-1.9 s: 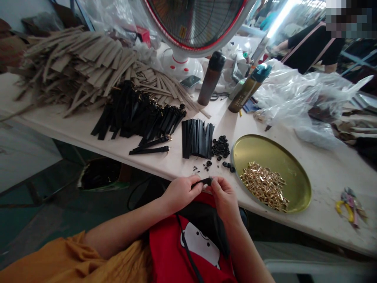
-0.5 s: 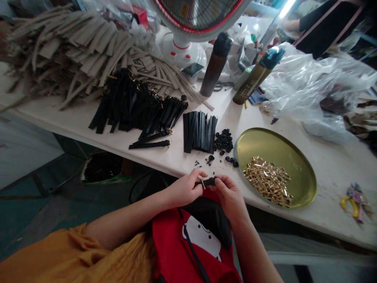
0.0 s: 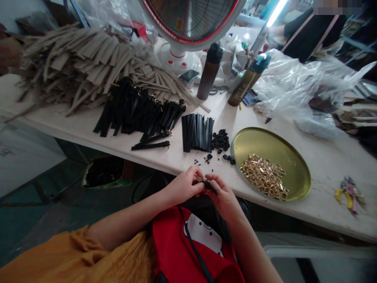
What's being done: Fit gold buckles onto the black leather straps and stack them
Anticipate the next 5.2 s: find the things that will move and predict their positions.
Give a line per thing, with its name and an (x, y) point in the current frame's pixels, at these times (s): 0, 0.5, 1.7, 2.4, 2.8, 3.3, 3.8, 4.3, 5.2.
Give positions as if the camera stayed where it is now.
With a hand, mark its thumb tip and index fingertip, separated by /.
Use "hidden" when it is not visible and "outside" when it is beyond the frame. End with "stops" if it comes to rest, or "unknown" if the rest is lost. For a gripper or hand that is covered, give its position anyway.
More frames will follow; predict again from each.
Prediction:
black leather strap: (206, 185) (201, 190) (203, 197) (203, 193) (205, 195) (206, 200) (205, 199) (204, 194) (203, 194)
gold buckle: (204, 180) (206, 189) (219, 199) (218, 193) (220, 196) (222, 202) (219, 198) (219, 191) (210, 189)
left hand: (203, 185)/(203, 179) (203, 191)/(200, 188) (204, 197)/(206, 197) (203, 195)/(202, 194) (205, 194)/(200, 201) (206, 202)/(201, 209) (203, 200)/(198, 207) (203, 196)/(199, 204) (201, 200)/(193, 207)
right hand: (214, 180)/(208, 178) (209, 190)/(206, 190) (208, 197)/(208, 197) (209, 189)/(209, 191) (210, 191)/(211, 193) (211, 196)/(212, 197) (211, 193)/(207, 195) (210, 188)/(205, 188) (211, 190)/(207, 184)

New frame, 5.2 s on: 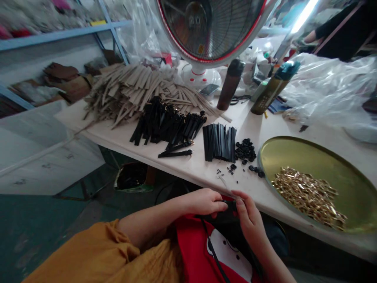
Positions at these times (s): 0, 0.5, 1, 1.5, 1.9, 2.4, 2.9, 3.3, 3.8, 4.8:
black leather strap: (229, 204) (194, 166) (174, 153) (180, 153) stops
black leather strap: hidden hidden hidden (232, 154) (236, 191) (238, 193) (232, 182) (219, 184) (227, 172) (235, 180)
small black keeper loop: hidden hidden hidden hidden hidden hidden hidden hidden (267, 176) (244, 177)
left hand: (226, 210)/(218, 217) (197, 168)/(197, 164) (203, 155)/(202, 154) (225, 159)/(226, 158) (228, 192)/(226, 191) (221, 191)/(223, 191) (217, 176)/(214, 171) (223, 168)/(226, 172) (229, 175)/(229, 182) (235, 181)/(234, 189)
right hand: (237, 201)/(232, 194) (227, 176)/(227, 169) (238, 174)/(235, 171) (251, 172)/(245, 168) (266, 192)/(256, 192) (264, 190)/(267, 196) (261, 198)/(263, 201) (222, 220)/(223, 219) (272, 178)/(270, 179) (246, 179)/(244, 174)

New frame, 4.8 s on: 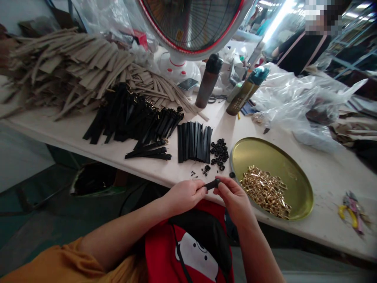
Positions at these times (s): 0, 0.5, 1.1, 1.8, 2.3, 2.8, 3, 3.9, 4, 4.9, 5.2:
black leather strap: (208, 186) (210, 195) (206, 178) (201, 187) (199, 195) (200, 198) (202, 199) (202, 207) (202, 206) (207, 190) (202, 183)
gold buckle: hidden hidden (249, 168) (208, 202) (206, 207) (212, 195) (200, 199) (198, 205) (198, 205) hidden hidden
small black keeper loop: (217, 182) (205, 196) hidden hidden hidden hidden hidden hidden hidden hidden hidden
left hand: (207, 189)/(206, 197) (205, 197)/(208, 187) (204, 180)/(201, 188) (206, 198)/(207, 195) (201, 205)/(200, 202) (198, 204)/(200, 209) (198, 207)/(201, 206) (200, 212)/(196, 214) (199, 211)/(196, 214) (208, 192)/(208, 192) (205, 185)/(204, 188)
right hand: (218, 185)/(217, 179) (208, 199)/(214, 182) (252, 169)/(254, 169) (211, 205)/(206, 191) (210, 204)/(211, 203) (212, 197)/(214, 195) (203, 202)/(204, 196) (201, 214)/(202, 208) (201, 212)/(201, 209) (223, 180)/(220, 180) (220, 171)/(220, 171)

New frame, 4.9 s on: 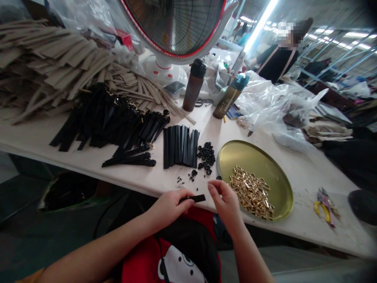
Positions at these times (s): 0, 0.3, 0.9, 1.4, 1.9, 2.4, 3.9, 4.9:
black leather strap: (192, 199) (187, 192) (182, 195) (186, 185) (187, 205) (186, 210) (184, 223) (181, 224)
small black keeper loop: hidden hidden (204, 166) (196, 183) (194, 203) (190, 211) (190, 228) hidden
left hand: (193, 201)/(194, 201) (189, 193)/(189, 197) (184, 198)/(184, 200) (184, 190)/(186, 191) (184, 209)/(185, 214) (182, 214)/(183, 220) (185, 227)/(183, 222) (182, 233)/(186, 223)
right hand: (208, 187)/(206, 186) (206, 176)/(207, 176) (207, 168)/(206, 169) (200, 180)/(200, 184) (195, 201)/(196, 198) (192, 206)/(194, 206) (194, 224)/(190, 222) (186, 227)/(186, 228)

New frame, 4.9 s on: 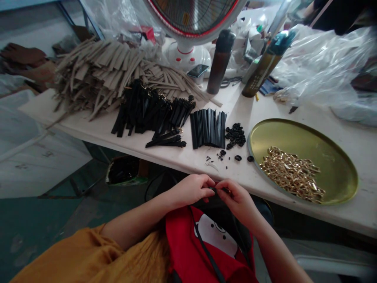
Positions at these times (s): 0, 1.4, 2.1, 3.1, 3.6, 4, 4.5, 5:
black leather strap: (213, 189) (173, 145) hidden hidden hidden hidden hidden hidden
black leather strap: hidden hidden hidden hidden (202, 198) (202, 188) (205, 181) (206, 156)
bunch of black straps with gold buckles: (166, 140) (171, 140) (155, 112) hidden hidden hidden hidden hidden
small black keeper loop: (238, 158) (238, 158) (238, 158) (238, 158) (238, 158) (238, 158) (235, 159) (238, 170)
left hand: (215, 194)/(217, 189) (170, 147)/(173, 136) (159, 108)/(161, 97) (187, 130)/(189, 127) (214, 191)/(216, 189) (217, 171)/(217, 172) (213, 164)/(215, 162) (199, 156)/(198, 152)
right hand: (218, 192)/(217, 193) (209, 157)/(209, 152) (219, 161)/(217, 159) (226, 159)/(223, 157) (229, 170)/(227, 168) (245, 160)/(244, 160) (234, 161)/(236, 162) (241, 168)/(239, 170)

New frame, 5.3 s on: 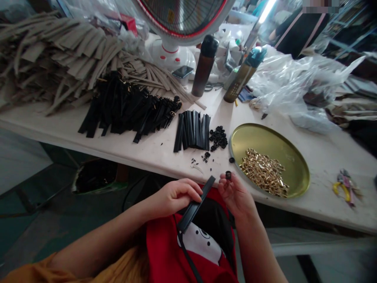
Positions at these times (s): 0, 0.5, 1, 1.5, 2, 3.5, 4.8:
black leather strap: (197, 204) (196, 211) (208, 182) (207, 184) (211, 183) (214, 168) (209, 180)
gold buckle: hidden hidden hidden hidden hidden (229, 165) (217, 177)
small black keeper loop: (228, 175) (225, 182) (222, 181) (217, 182) (206, 183) hidden hidden
left hand: (191, 200)/(200, 206) (190, 210)/(197, 219) (202, 190)/(206, 191) (200, 186)/(197, 193) (204, 184)/(204, 189) (222, 168)/(218, 174) (209, 183)/(208, 189)
right hand: (231, 174)/(227, 176) (227, 182)/(227, 185) (226, 180)/(225, 182) (219, 185)/(220, 181) (209, 184)/(209, 180) (231, 168)/(233, 166) (215, 180)/(214, 177)

